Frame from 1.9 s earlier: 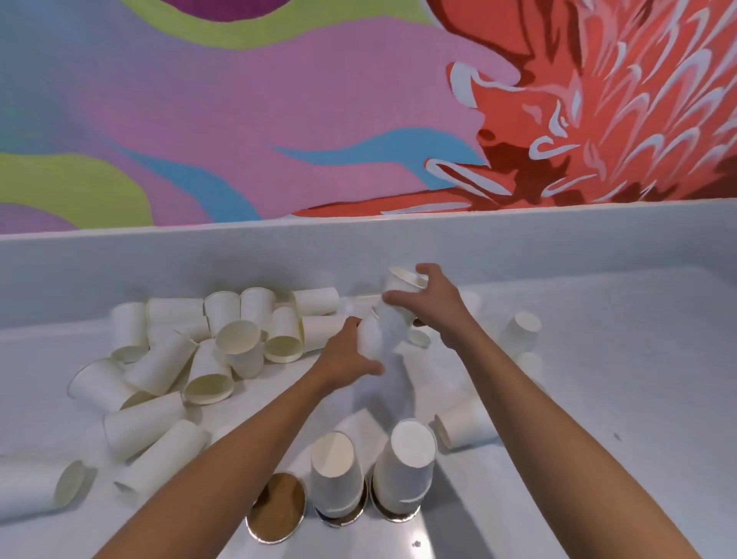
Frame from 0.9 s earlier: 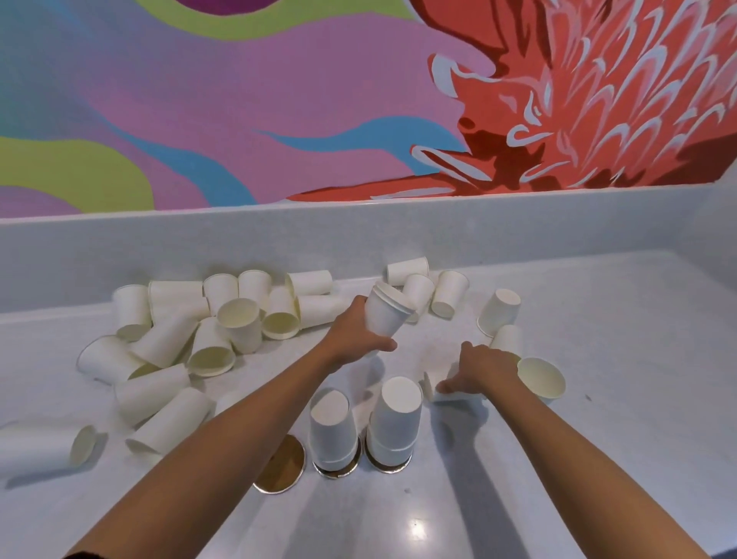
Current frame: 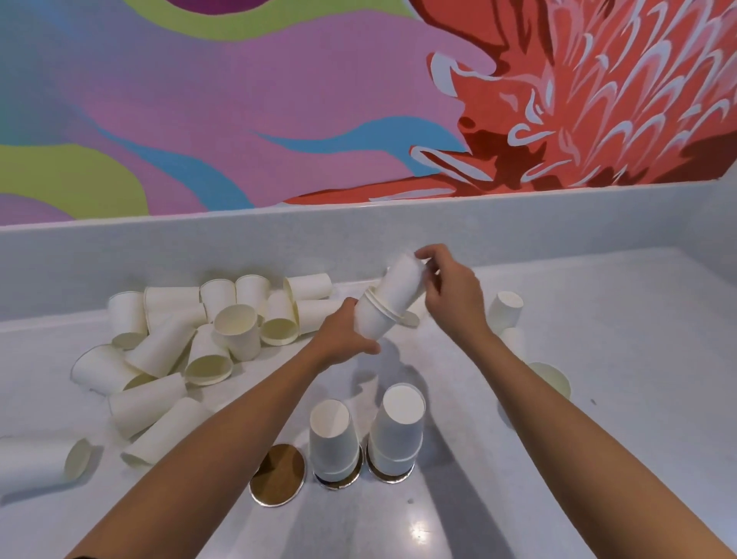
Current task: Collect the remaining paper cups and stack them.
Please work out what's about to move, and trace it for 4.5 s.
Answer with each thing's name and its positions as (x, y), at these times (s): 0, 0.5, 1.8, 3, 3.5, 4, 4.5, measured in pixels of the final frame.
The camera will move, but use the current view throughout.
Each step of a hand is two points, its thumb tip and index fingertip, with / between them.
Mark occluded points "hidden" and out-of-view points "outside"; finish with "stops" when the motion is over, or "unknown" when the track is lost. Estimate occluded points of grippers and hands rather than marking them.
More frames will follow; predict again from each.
white paper cup stack: (375, 315) (406, 313) (406, 329) (394, 320) (370, 315) (337, 310) (349, 306)
white paper cup: (549, 383) (549, 383) (421, 296) hidden hidden hidden hidden
white paper cup: (512, 342) (512, 342) (512, 342) (426, 289) hidden hidden hidden
left hand: (382, 347)/(367, 308) (418, 352)/(398, 316) (417, 361)/(407, 320) (403, 354)/(387, 319) (388, 346)/(374, 314) (293, 343)/(283, 303) (265, 342)/(242, 303)
right hand: (430, 268)/(422, 253) (466, 336)/(492, 305) (412, 288)/(407, 297) (445, 274)/(442, 260) (373, 290)/(379, 296) (350, 296)/(354, 285) (355, 294)/(356, 279)

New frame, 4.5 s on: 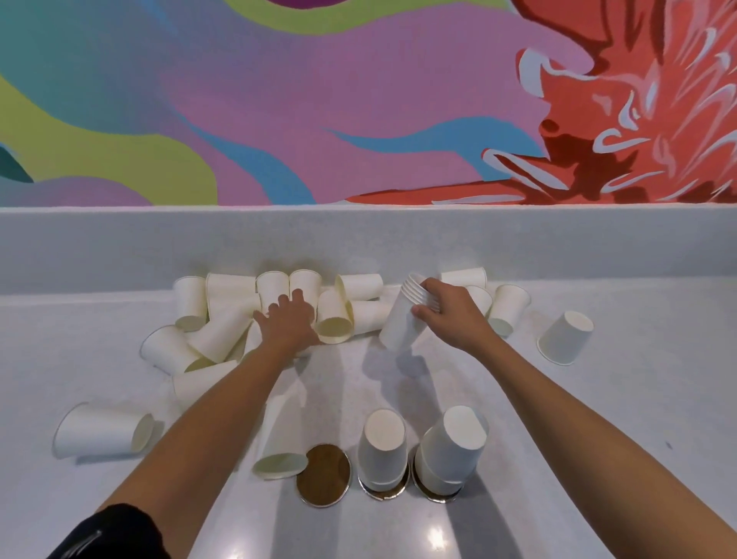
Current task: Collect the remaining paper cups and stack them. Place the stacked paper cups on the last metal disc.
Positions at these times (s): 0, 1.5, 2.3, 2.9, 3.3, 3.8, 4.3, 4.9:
white paper cup stack: (408, 313) (358, 350) (329, 344) (330, 399) (323, 425) (322, 447) (322, 448) (322, 455)
white paper cup: (288, 326) (341, 369) hidden hidden hidden hidden hidden hidden
left hand: (317, 339)/(297, 297) (387, 344)/(360, 319) (286, 318)/(313, 339) (320, 375)/(322, 382) (323, 401)/(329, 401) (331, 428)/(342, 419) (333, 430)/(347, 432) (330, 434)/(342, 435)
right hand: (416, 302)/(416, 285) (373, 366)/(365, 292) (307, 379)/(329, 331) (312, 428)/(315, 382) (306, 449)/(316, 394) (311, 468)/(320, 399) (313, 467)/(322, 399) (316, 482)/(327, 419)

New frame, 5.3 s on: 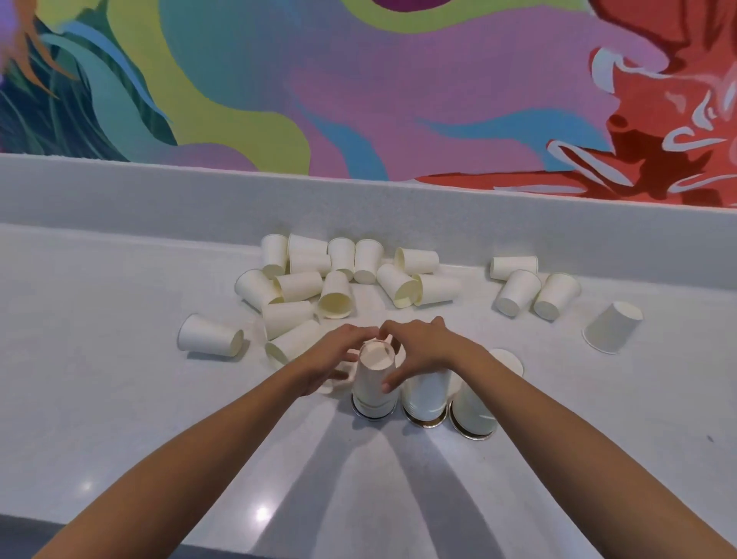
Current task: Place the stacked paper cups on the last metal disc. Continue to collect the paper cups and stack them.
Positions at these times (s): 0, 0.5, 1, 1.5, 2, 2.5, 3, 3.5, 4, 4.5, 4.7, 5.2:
white paper cup: (333, 375) (338, 359) (370, 284) (384, 265) (396, 251) (413, 237) (422, 227) (393, 244) (383, 248) (384, 256) stops
white paper cup: (336, 294) (336, 294) (336, 294) (336, 294) (343, 296) (359, 290) (395, 287) hidden hidden hidden hidden hidden
white paper cup: (438, 289) (438, 289) (438, 289) (438, 289) (438, 289) (438, 289) (438, 289) (438, 289) (438, 289) (427, 286) (427, 285) (422, 291)
left hand: (381, 328)/(378, 336) (352, 366)/(338, 330) (387, 294)/(357, 270) (389, 263)/(365, 265) (357, 257)/(334, 256) (373, 301)/(345, 279) (411, 301)/(394, 274) (409, 286)/(406, 270) (395, 293)/(388, 277) (398, 297)/(387, 282) stops
right hand: (377, 387)/(379, 339) (385, 299)/(398, 319) (384, 314)/(395, 290) (379, 299)/(387, 275) (385, 291)/(400, 279) (399, 274)/(414, 269) (399, 255)/(422, 250) (401, 263)/(400, 282) (418, 284)/(461, 271) (409, 288)/(450, 273) (409, 288)/(451, 272) (403, 287)/(443, 271)

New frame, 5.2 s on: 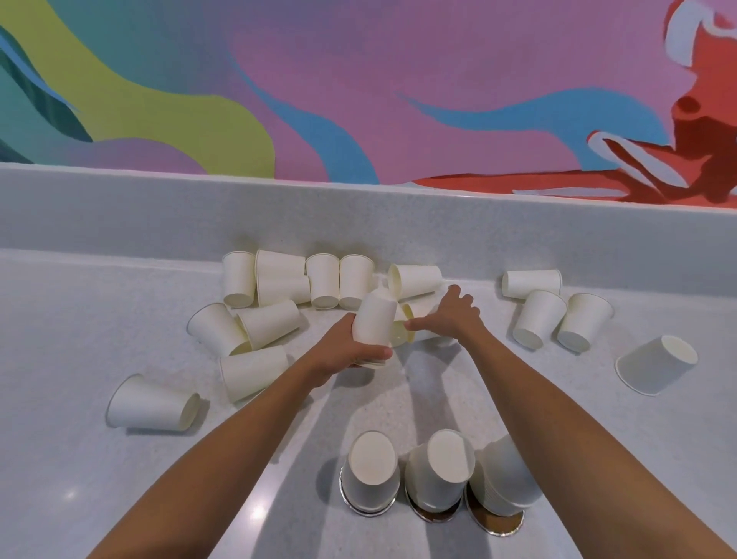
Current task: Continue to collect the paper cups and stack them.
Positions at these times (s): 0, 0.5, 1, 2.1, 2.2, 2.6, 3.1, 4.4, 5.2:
white paper cup: (374, 324) (381, 323) (392, 318) (353, 319) (353, 320) (381, 317) (371, 300) (361, 303) (376, 307)
white paper cup: (400, 326) (400, 326) hidden (399, 298) (404, 265) (405, 264) (374, 257) hidden hidden
white paper cup: (423, 316) (425, 291) (394, 290) hidden hidden hidden hidden hidden hidden
white paper cup: (415, 280) (415, 280) (415, 280) (415, 280) (415, 280) (415, 280) (415, 280) (409, 279) (397, 261)
left hand: (393, 353)/(376, 322) (401, 356)/(382, 322) (418, 346)/(395, 308) (371, 342)/(357, 318) (375, 342)/(354, 318) (406, 339)/(382, 310) (398, 328)/(371, 280) (377, 335)/(349, 303) (392, 339)/(364, 301)
right hand: (401, 322)/(449, 295) (410, 301)/(454, 256) (365, 304)/(379, 255) (388, 302)/(426, 272) (395, 271)/(430, 249) (384, 270)/(417, 248) (383, 311)/(384, 280) (392, 277)/(434, 259) (391, 285)/(403, 231)

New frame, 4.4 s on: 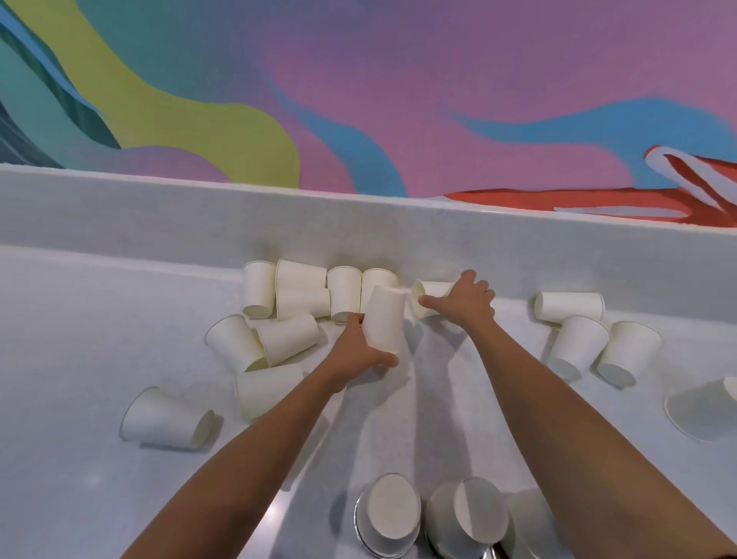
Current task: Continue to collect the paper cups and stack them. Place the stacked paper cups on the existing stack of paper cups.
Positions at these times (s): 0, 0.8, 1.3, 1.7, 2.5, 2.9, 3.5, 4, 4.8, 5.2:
white paper cup: (383, 323) (399, 328) (459, 344) (557, 379) (606, 503) (580, 509) (577, 514) (578, 527) stops
white paper cup: (435, 297) (424, 282) (472, 303) hidden hidden hidden hidden hidden hidden hidden
white paper cup stack: (533, 526) (533, 526) (533, 526) (533, 526) (533, 526) (533, 526) (536, 547) (534, 552) (528, 548) (526, 548)
left hand: (399, 358)/(371, 321) (416, 364)/(386, 320) (488, 374)/(449, 302) (602, 459)/(549, 348) outside/(580, 452) outside/(557, 460) outside/(570, 474) outside/(569, 493) outside/(568, 492) outside/(561, 498)
right hand: (417, 295)/(462, 278) (417, 308)/(432, 249) (443, 267)/(502, 215) (515, 356)/(548, 303) (578, 502)/(595, 442) (562, 551)/(562, 460) outside/(544, 482) outside/(542, 489) outside/(543, 493) outside/(547, 498)

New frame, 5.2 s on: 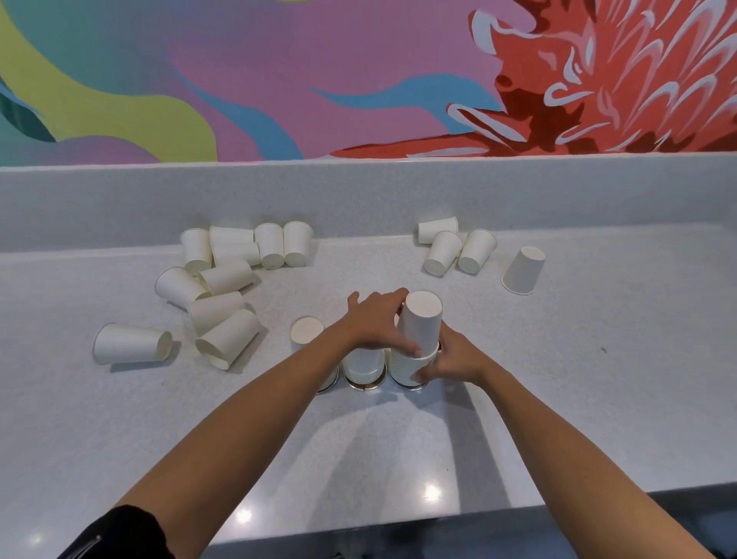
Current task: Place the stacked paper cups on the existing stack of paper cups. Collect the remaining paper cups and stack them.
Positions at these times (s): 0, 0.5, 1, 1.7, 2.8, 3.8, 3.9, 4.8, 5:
white paper cup: (442, 254) (442, 254) (440, 249) (390, 262) (349, 245) (372, 247) (383, 235) (358, 245) (357, 238)
white paper cup: (438, 229) (438, 229) (438, 229) (438, 229) (407, 199) (387, 218) (390, 221) hidden hidden
white paper cup: (476, 251) (476, 251) (476, 251) (476, 251) (476, 251) (476, 251) (476, 251) (393, 229) (401, 231)
left hand: (426, 350)/(412, 309) (390, 311)/(393, 273) (391, 271)/(390, 263) (383, 237)/(381, 249) (347, 221)/(350, 232) (369, 236)/(375, 242) (368, 234)/(377, 240) (346, 238)/(343, 241) (344, 239)/(343, 238)
right hand: (416, 378)/(411, 321) (453, 334)/(446, 295) (431, 262)/(449, 220) (392, 264)/(389, 227) (396, 211)/(412, 185) (394, 204)/(395, 196) (399, 200)/(394, 205) (400, 230)/(401, 211) (405, 222)/(409, 207)

